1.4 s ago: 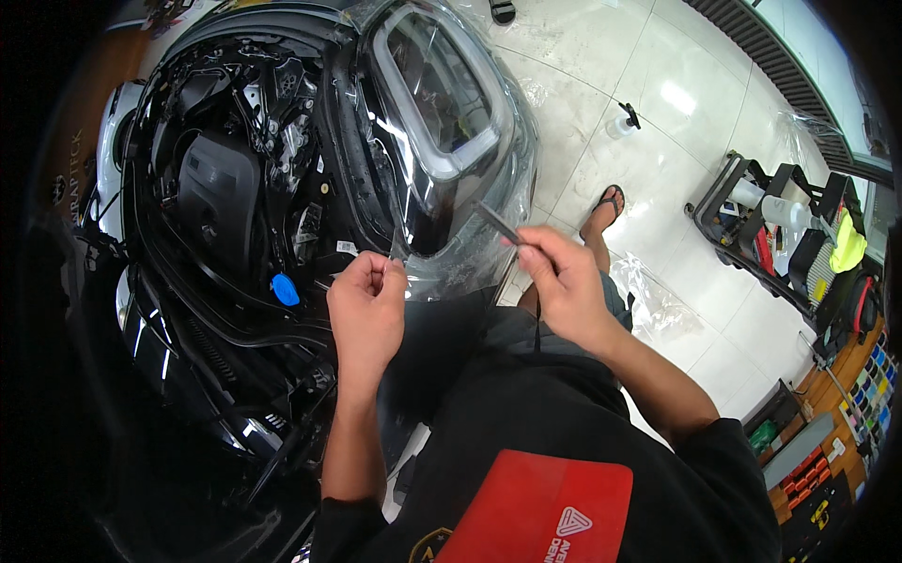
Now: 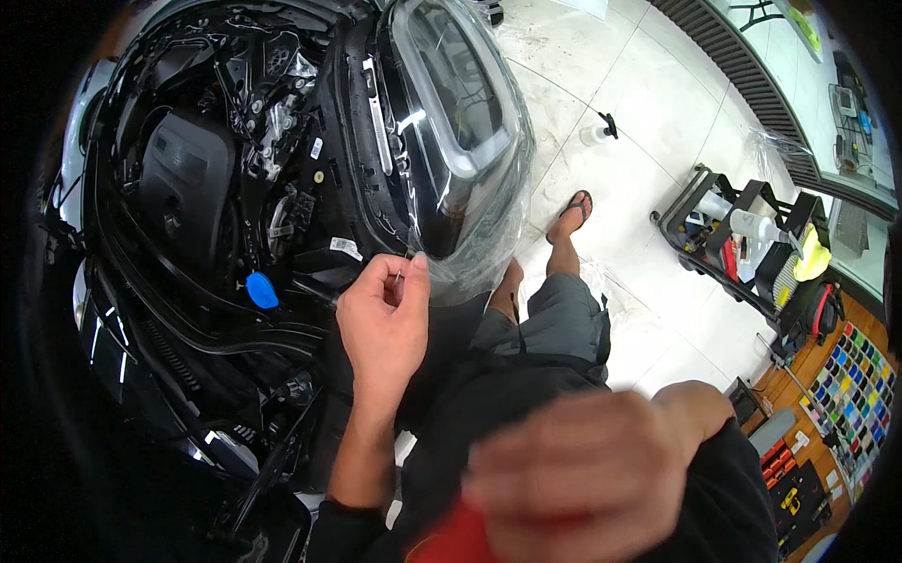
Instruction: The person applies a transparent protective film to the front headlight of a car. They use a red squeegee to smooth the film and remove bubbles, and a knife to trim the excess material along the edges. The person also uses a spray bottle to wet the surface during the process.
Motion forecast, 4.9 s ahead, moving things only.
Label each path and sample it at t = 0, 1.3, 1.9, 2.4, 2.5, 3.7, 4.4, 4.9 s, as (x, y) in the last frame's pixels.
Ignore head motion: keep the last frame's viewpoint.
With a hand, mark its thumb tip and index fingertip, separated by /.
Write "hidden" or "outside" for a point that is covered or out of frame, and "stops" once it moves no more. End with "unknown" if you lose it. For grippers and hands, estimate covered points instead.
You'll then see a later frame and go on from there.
red squeegee: (472, 535) (462, 240) (472, 285) (526, 529) stops
slim trimming knife: hidden hidden hidden (455, 168) (427, 134) (497, 276) (479, 294) (473, 295)
strip of transparent film: (472, 267) (460, 278) (472, 245) (472, 270) (472, 261) (474, 251) (470, 268) (469, 269)
right hand: (519, 519)/(489, 492) (486, 250)/(478, 240) (518, 331)/(491, 314) (430, 182)/(418, 162) (426, 151)/(415, 133) (514, 316)/(499, 287) (494, 324)/(498, 311) (490, 328)/(492, 311)

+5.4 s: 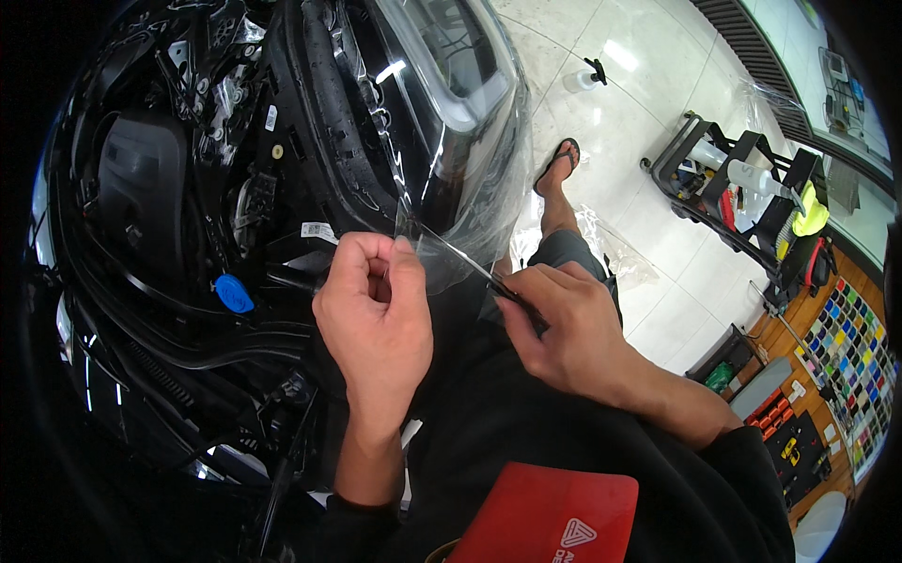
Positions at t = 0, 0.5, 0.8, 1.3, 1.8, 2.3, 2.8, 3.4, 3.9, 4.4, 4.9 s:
slim trimming knife: (482, 273) (486, 269) (496, 259) (497, 219) (500, 172) (485, 155) (479, 148) (491, 111) (512, 78) (519, 57) (513, 57)
strip of transparent film: (476, 242) (472, 242) (468, 240) (458, 250) (454, 246) (449, 237) (424, 249) (425, 244) (417, 236) (423, 248) (445, 244)
left hand: (402, 240)/(399, 259) (399, 244)/(401, 261) (401, 244)/(400, 262) (397, 251)/(393, 267) (392, 257)/(391, 274) (331, 258)/(357, 271) (313, 278)/(336, 280) (309, 282)/(333, 282) (294, 295)/(321, 296) (296, 300)/(318, 302) (295, 316)/(319, 315)
right hand: (512, 308)/(508, 292) (520, 298)/(524, 293) (539, 283)/(536, 274) (550, 228)/(536, 214) (549, 172)/(526, 161) (530, 143)/(514, 140) (520, 130)/(509, 127) (529, 97)/(515, 96) (541, 71)/(535, 69) (540, 52)/(538, 49) (538, 41)/(530, 43)

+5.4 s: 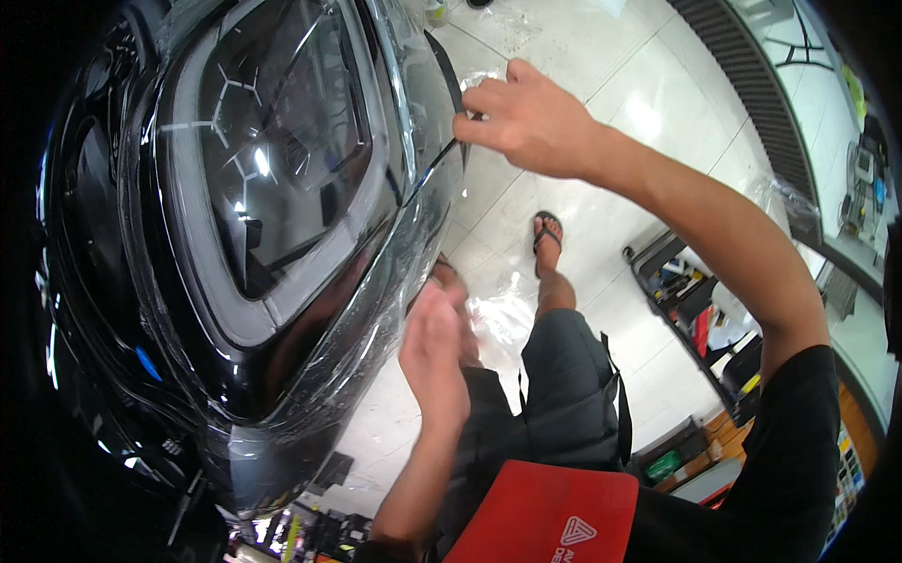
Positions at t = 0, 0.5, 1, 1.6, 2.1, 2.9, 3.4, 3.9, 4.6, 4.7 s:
slim trimming knife: (437, 160) (453, 147) (454, 148) (557, 115) (673, 233) (697, 243) (697, 214) (709, 255) (384, 350) (354, 380)
strip of transparent film: (352, 352) (372, 333) (380, 326) (371, 324) (355, 337) (282, 381) (241, 378) (184, 436) (185, 462) (189, 463)
left hand: (430, 310)/(448, 301) (419, 243)/(420, 236) (431, 219)/(426, 215) (440, 221)/(436, 213) (415, 322)/(414, 319) (280, 479)/(283, 470) (198, 431)/(154, 414) (238, 371)/(234, 376) (251, 401)/(240, 401) (252, 398)/(245, 401)
right hand: (501, 123)/(477, 125) (503, 122)/(489, 120) (516, 114)/(505, 112) (576, 82)/(581, 79) (694, 238)/(690, 240) (711, 243)/(708, 252) (710, 222)/(706, 230) (720, 264)/(716, 274) (441, 386)/(436, 374) (402, 421)/(404, 405)

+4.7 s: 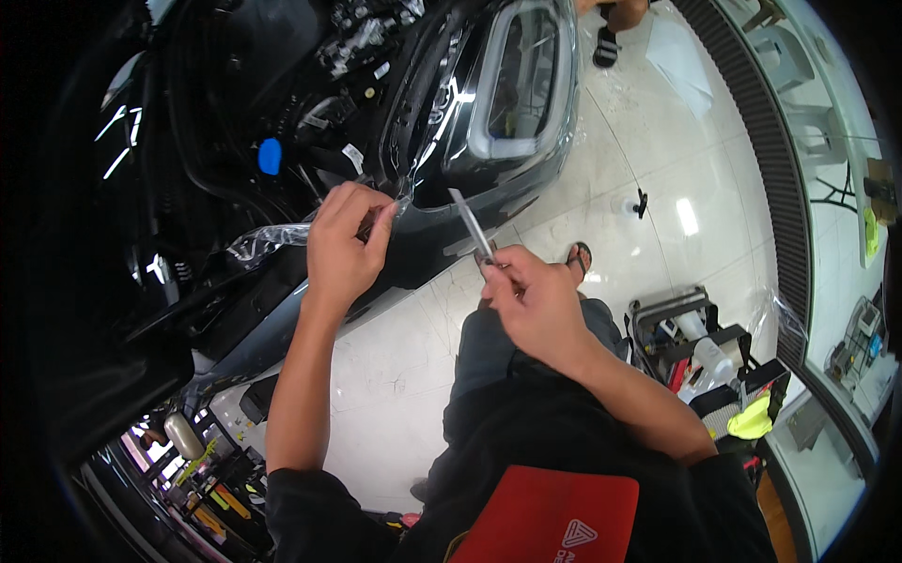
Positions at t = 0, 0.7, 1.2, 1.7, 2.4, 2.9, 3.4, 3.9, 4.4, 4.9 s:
red squeegee: (552, 519) (552, 519) (552, 519) (552, 519) (552, 519) outside (433, 154) (453, 205) (462, 199) (627, 293)
slim trimming knife: (475, 231) (439, 228) (433, 238) (486, 272) (807, 409) (341, 309) (264, 299) (267, 297) (262, 291) (259, 269)
strip of transparent film: (271, 241) (271, 238) (267, 241) (369, 156) (658, 422) hidden hidden hidden hidden hidden
left hand: (391, 209)/(386, 207) (395, 211)/(390, 208) (389, 204)/(384, 206) (351, 96)/(344, 97) (652, 429)/(675, 404) (296, 305)/(368, 266) (243, 290)/(279, 244) (242, 289)/(278, 239) (238, 279)/(276, 237) (228, 262)/(272, 228)
right hand: (495, 271)/(496, 265) (449, 269)/(455, 265) (438, 276)/(445, 276) (497, 306)/(500, 301) (779, 432)/(788, 403) outside (471, 178)/(449, 145) (479, 201)/(462, 185) (482, 214)/(468, 189) (621, 303)/(632, 290)

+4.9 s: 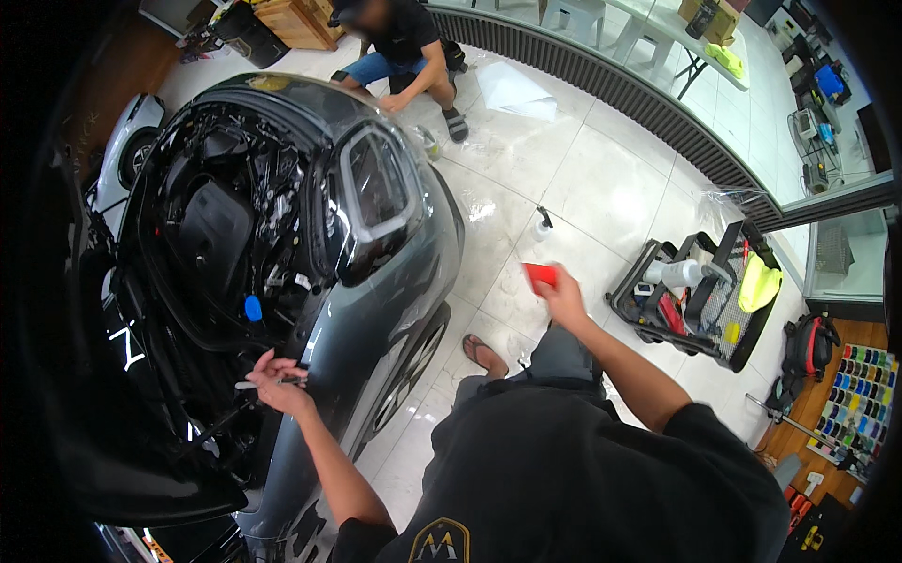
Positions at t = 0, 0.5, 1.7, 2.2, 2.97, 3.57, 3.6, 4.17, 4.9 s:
red squeegee: (540, 277) (612, 244) (487, 91) (516, 123) (674, 101) (672, 83) (673, 77) (625, 73) (570, 85)
slim trimming knife: (268, 383) (467, 290) hidden (603, 214) (638, 192) (625, 168) (624, 170) (618, 186) (691, 239)
left hand: (245, 380)/(268, 355) (478, 282)/(482, 289) (513, 219)/(518, 230) (609, 205)/(613, 207) (642, 181)/(634, 183) (632, 163)/(626, 165) (631, 166)/(625, 169) (621, 174)/(627, 178) (683, 238)/(675, 226)
right hand: (537, 285)/(539, 272) (615, 233)/(611, 224) (482, 77)/(474, 83) (521, 95)/(514, 102) (696, 64)/(698, 70) (697, 58)/(692, 65) (696, 55)/(691, 62) (638, 50)/(634, 59) (569, 75)/(570, 87)

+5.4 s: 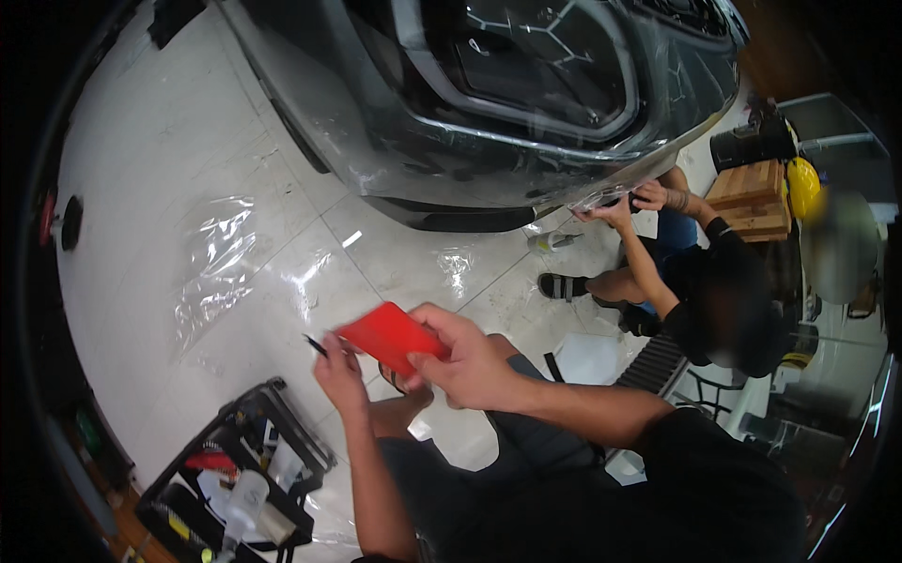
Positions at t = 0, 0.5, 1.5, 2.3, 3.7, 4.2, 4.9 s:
red squeegee: (390, 338) (392, 249) (357, 283) (437, 269) (421, 292) (412, 440) (507, 379)
slim trimming knife: (318, 348) (300, 240) hidden hidden hidden (243, 326) (449, 276)
spray bottle with black trigger: (387, 346) (387, 346) (387, 346) (395, 333) (270, 295) (285, 331) (378, 335)
left hand: (325, 339)/(342, 337) (284, 221)/(317, 219) (260, 497)/(257, 492) (408, 330)/(396, 320) (279, 289)/(270, 288) (246, 318)/(245, 315) (481, 287)/(480, 243)
right hand: (412, 356)/(402, 342) (436, 265)/(419, 268) (381, 286)/(366, 290) (443, 291)/(440, 275) (419, 312)/(415, 301) (451, 467)/(444, 479) (468, 291)/(467, 276)

